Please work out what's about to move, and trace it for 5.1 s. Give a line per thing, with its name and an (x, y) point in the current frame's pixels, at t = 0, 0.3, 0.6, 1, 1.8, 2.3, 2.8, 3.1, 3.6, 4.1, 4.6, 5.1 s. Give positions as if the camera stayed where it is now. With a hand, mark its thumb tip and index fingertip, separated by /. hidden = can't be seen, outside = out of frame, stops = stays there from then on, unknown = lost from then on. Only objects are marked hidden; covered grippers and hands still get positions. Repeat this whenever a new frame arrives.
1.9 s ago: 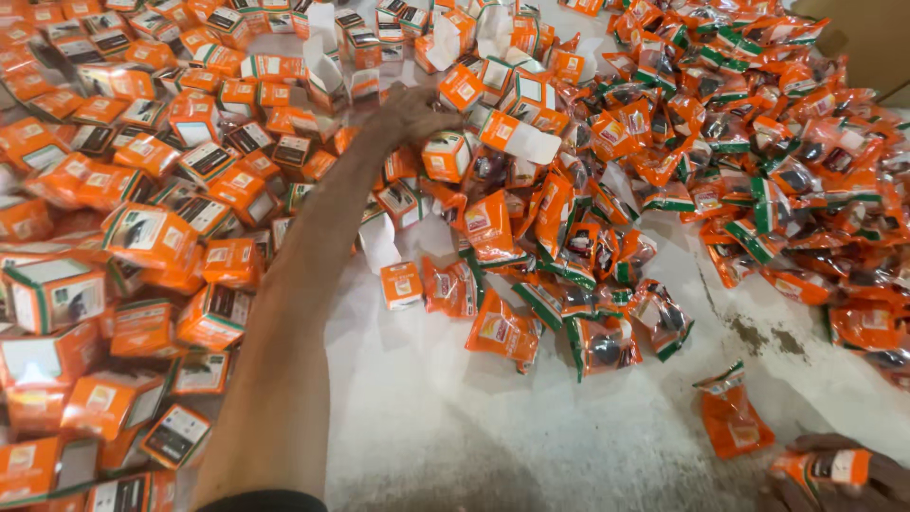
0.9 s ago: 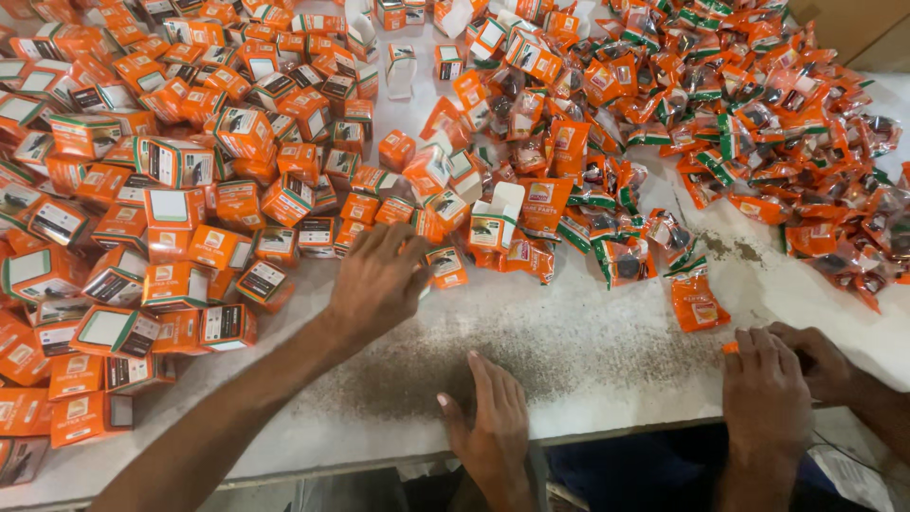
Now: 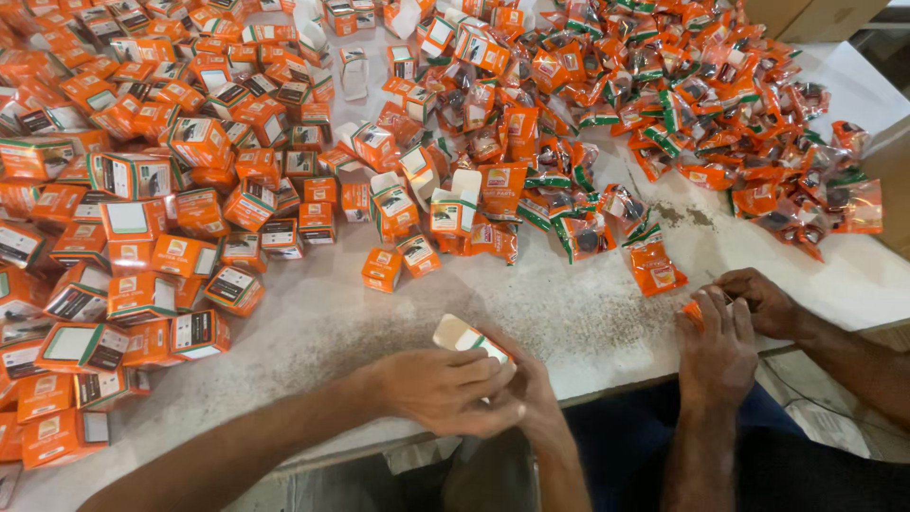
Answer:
small orange carton: (476, 348) (519, 363) (495, 357) (456, 361) (457, 362) (450, 361) (453, 363) (448, 374) (455, 370) (265, 289) stops
small orange carton: (395, 209) (395, 209) (395, 209) (395, 209) (395, 209) (395, 209) (395, 209) (395, 209) (395, 209) (395, 209) (499, 352) (461, 363)
orange and green plastic pouch: (491, 239) (499, 243) (503, 244) (435, 368) (444, 370) (441, 358) hidden hidden hidden hidden hidden hidden
orange and green plastic pouch: hidden hidden hidden (463, 239) (463, 239) (463, 239) (463, 239) (463, 239) (463, 239) (463, 239) (463, 239) (460, 219)
left hand: (479, 390)/(507, 378) (494, 269)/(505, 240) (502, 254)/(517, 239) (414, 390)/(421, 376) (445, 371)/(450, 352) (445, 353)/(441, 350) (450, 359)/(455, 349) (446, 396)/(456, 365) (443, 398)/(450, 382) (398, 244)/(377, 190) (448, 346)/(480, 314) (455, 253)/(462, 238)
right hand: (680, 312)/(691, 299) (520, 387)/(536, 343) (489, 380)/(515, 331) (457, 391)/(469, 346) (448, 389)/(466, 349) (448, 390)/(460, 353) (448, 387)/(459, 357) (447, 386)/(476, 359) (450, 386)/(482, 357) (447, 382)/(482, 340) (479, 377)/(515, 334) (450, 385)/(482, 341)

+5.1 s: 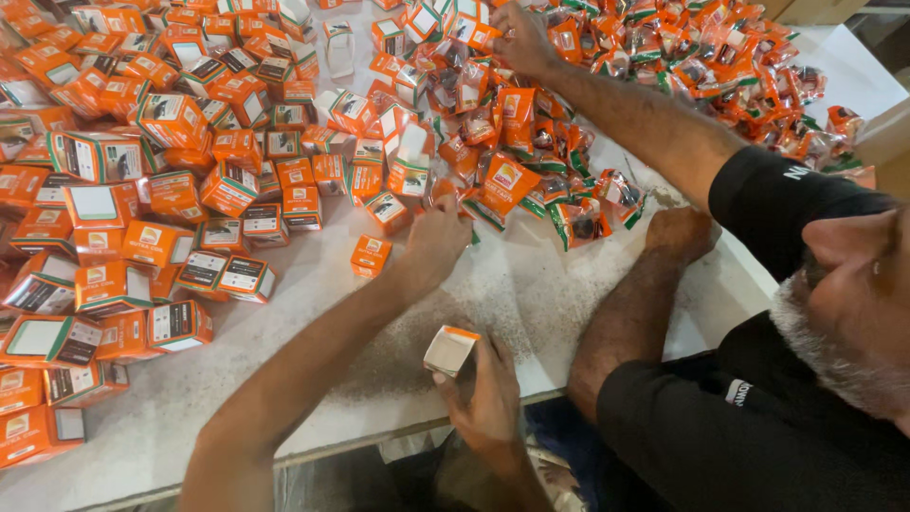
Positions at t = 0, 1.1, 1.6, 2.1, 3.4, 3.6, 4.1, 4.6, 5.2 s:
small orange carton: (452, 353) (447, 352) (441, 353) (441, 352) (441, 356) (406, 326) (213, 227) stops
small orange carton: (387, 212) (387, 212) (387, 212) (387, 212) (387, 212) (387, 212) (387, 212) (378, 215) (436, 356)
orange and green plastic pouch: (451, 203) (445, 359) (438, 357) hidden hidden hidden hidden hidden hidden
left hand: (446, 239)/(454, 223) (446, 380)/(449, 346) (435, 348)/(442, 338) (426, 338)/(439, 339) (430, 384)/(440, 375) (397, 352)/(408, 324) (367, 250)/(367, 225) (402, 231)/(375, 199) (434, 219)/(461, 189)
right hand: (441, 373)/(474, 329) (435, 378)/(454, 339) (430, 379)/(464, 337) (436, 378)/(442, 342) (436, 376)/(475, 346) (440, 373)/(478, 331) (435, 374)/(469, 332) stops

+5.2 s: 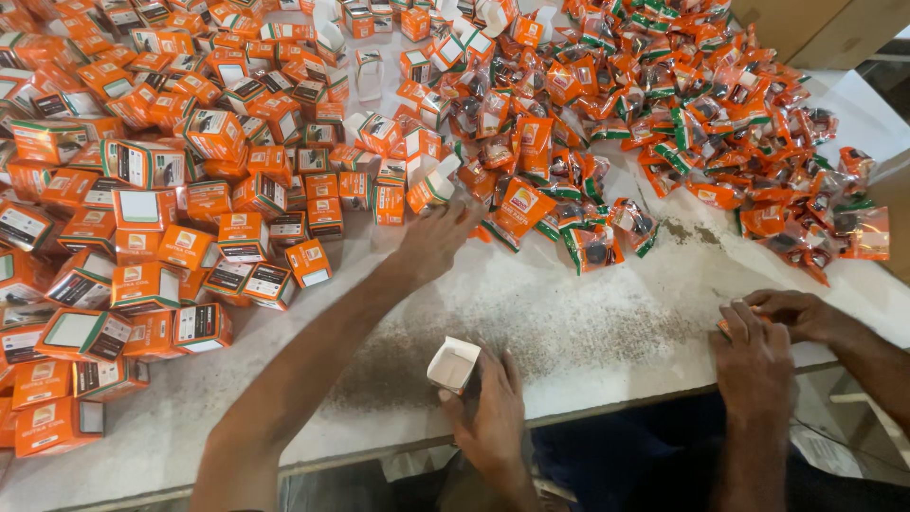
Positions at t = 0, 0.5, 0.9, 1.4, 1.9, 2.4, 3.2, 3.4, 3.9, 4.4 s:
small orange carton: (429, 192) (429, 192) (429, 192) (429, 192) (429, 192) (429, 192) (429, 192) (429, 192) (429, 192) (548, 348)
small orange carton: (454, 367) (463, 368) (458, 364) (455, 362) (451, 365) (457, 373) (457, 376) (456, 372) (278, 229) (278, 229)
orange and green plastic pouch: (469, 225) (444, 385) (453, 384) (453, 361) (449, 363) hidden hidden hidden hidden hidden
left hand: (450, 239)/(478, 211) (436, 389)/(429, 371) (441, 398)/(460, 363) (459, 358)/(450, 328) (440, 359)/(455, 358) (450, 387)/(468, 363) (443, 404)/(448, 384) (441, 401)/(446, 385) (405, 245)/(402, 211) (494, 360)/(510, 337)
right hand: (447, 390)/(480, 350) (449, 394)/(467, 358) (463, 389)/(469, 353) (444, 392)/(475, 353) (447, 393)/(463, 361) (448, 394)/(478, 360) (447, 394)/(489, 354) (445, 392)/(488, 350) (445, 387)/(484, 344) (508, 374)/(530, 340)

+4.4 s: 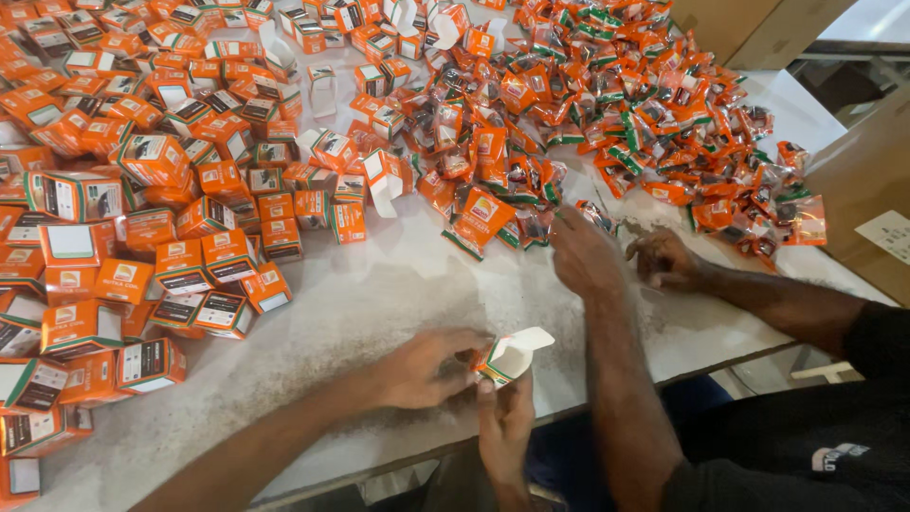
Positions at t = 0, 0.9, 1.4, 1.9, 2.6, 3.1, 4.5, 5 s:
small orange carton: (505, 360) (444, 376) (428, 380) (447, 383) (433, 378) (432, 370) (432, 384) (425, 386)
orange and green plastic pouch: (481, 219) (479, 214) (397, 337) (443, 376) (428, 383) (428, 372) hidden hidden
left hand: (466, 371)/(480, 346) (491, 250)/(498, 223) (398, 363)/(407, 339) (428, 398)/(447, 382) (420, 379)/(426, 364) (431, 361)/(433, 350) (427, 379)/(442, 358) (419, 401)/(431, 385)
right hand: (481, 382)/(501, 347) (434, 400)/(469, 359) (423, 403)/(447, 366) (440, 404)/(449, 374) (420, 405)/(451, 363) (426, 400)/(458, 363) (430, 405)/(439, 377) (424, 401)/(461, 381)

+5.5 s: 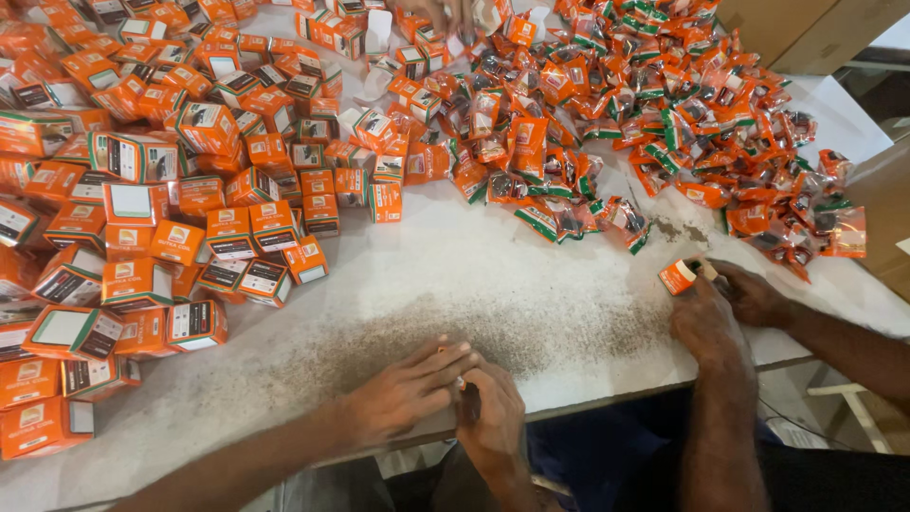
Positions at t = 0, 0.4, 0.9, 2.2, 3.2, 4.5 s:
small orange carton: (462, 384) (419, 314) (337, 269) stops
small orange carton: (377, 131) (377, 131) (371, 109) (472, 378) (464, 349) (449, 362)
orange and green plastic pouch: (428, 162) (428, 162) (428, 162) (463, 367) (456, 362) (447, 367)
left hand: (425, 412)/(446, 389) (416, 346)/(425, 318) (395, 154)/(394, 121) (437, 405)/(466, 398) (442, 389)/(456, 357) (452, 359)/(453, 347)
right hand: (459, 388)/(469, 371) (447, 386)/(485, 350) (447, 388)/(494, 346) (454, 387)/(466, 351) (453, 381)/(469, 349) (447, 393)/(473, 362)

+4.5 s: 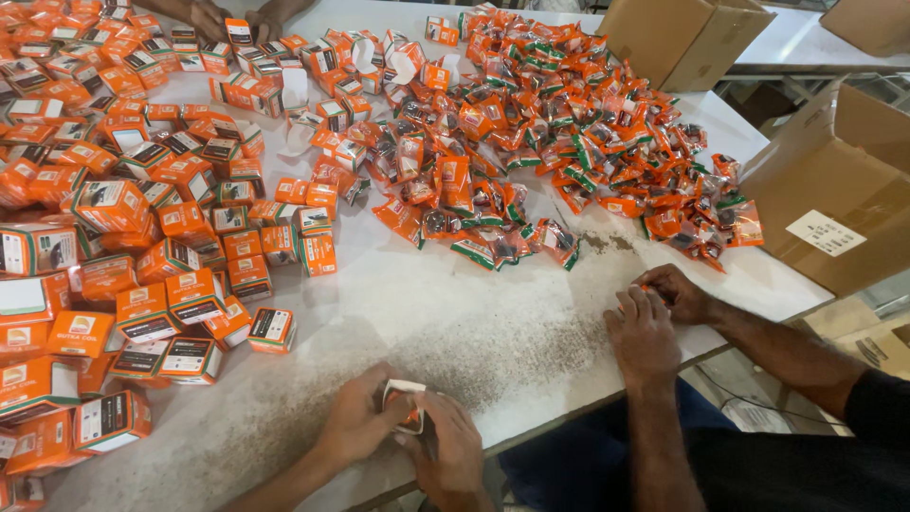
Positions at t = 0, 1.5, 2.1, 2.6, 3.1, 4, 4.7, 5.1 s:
small orange carton: (404, 407) (415, 419) (251, 351) (75, 278) stops
small orange carton: hidden hidden hidden hidden (435, 410) (420, 397) stops
orange and green plastic pouch: (400, 219) (400, 219) (400, 219) (400, 219) (400, 219) (375, 326) (415, 401) (409, 394)
left hand: (410, 402)/(410, 389) (392, 454)/(418, 436) (216, 254)/(210, 245) (267, 145)/(251, 126) (445, 387)/(437, 387) (369, 358)/(376, 324) (418, 406)/(414, 392) (419, 392)/(405, 387)
right hand: (410, 438)/(432, 401) (607, 329)/(598, 308) (609, 330)/(599, 311) (610, 336)/(604, 318) (509, 274)/(506, 245) (516, 350)/(517, 332) (535, 352)/(535, 346) (533, 357)/(525, 344)

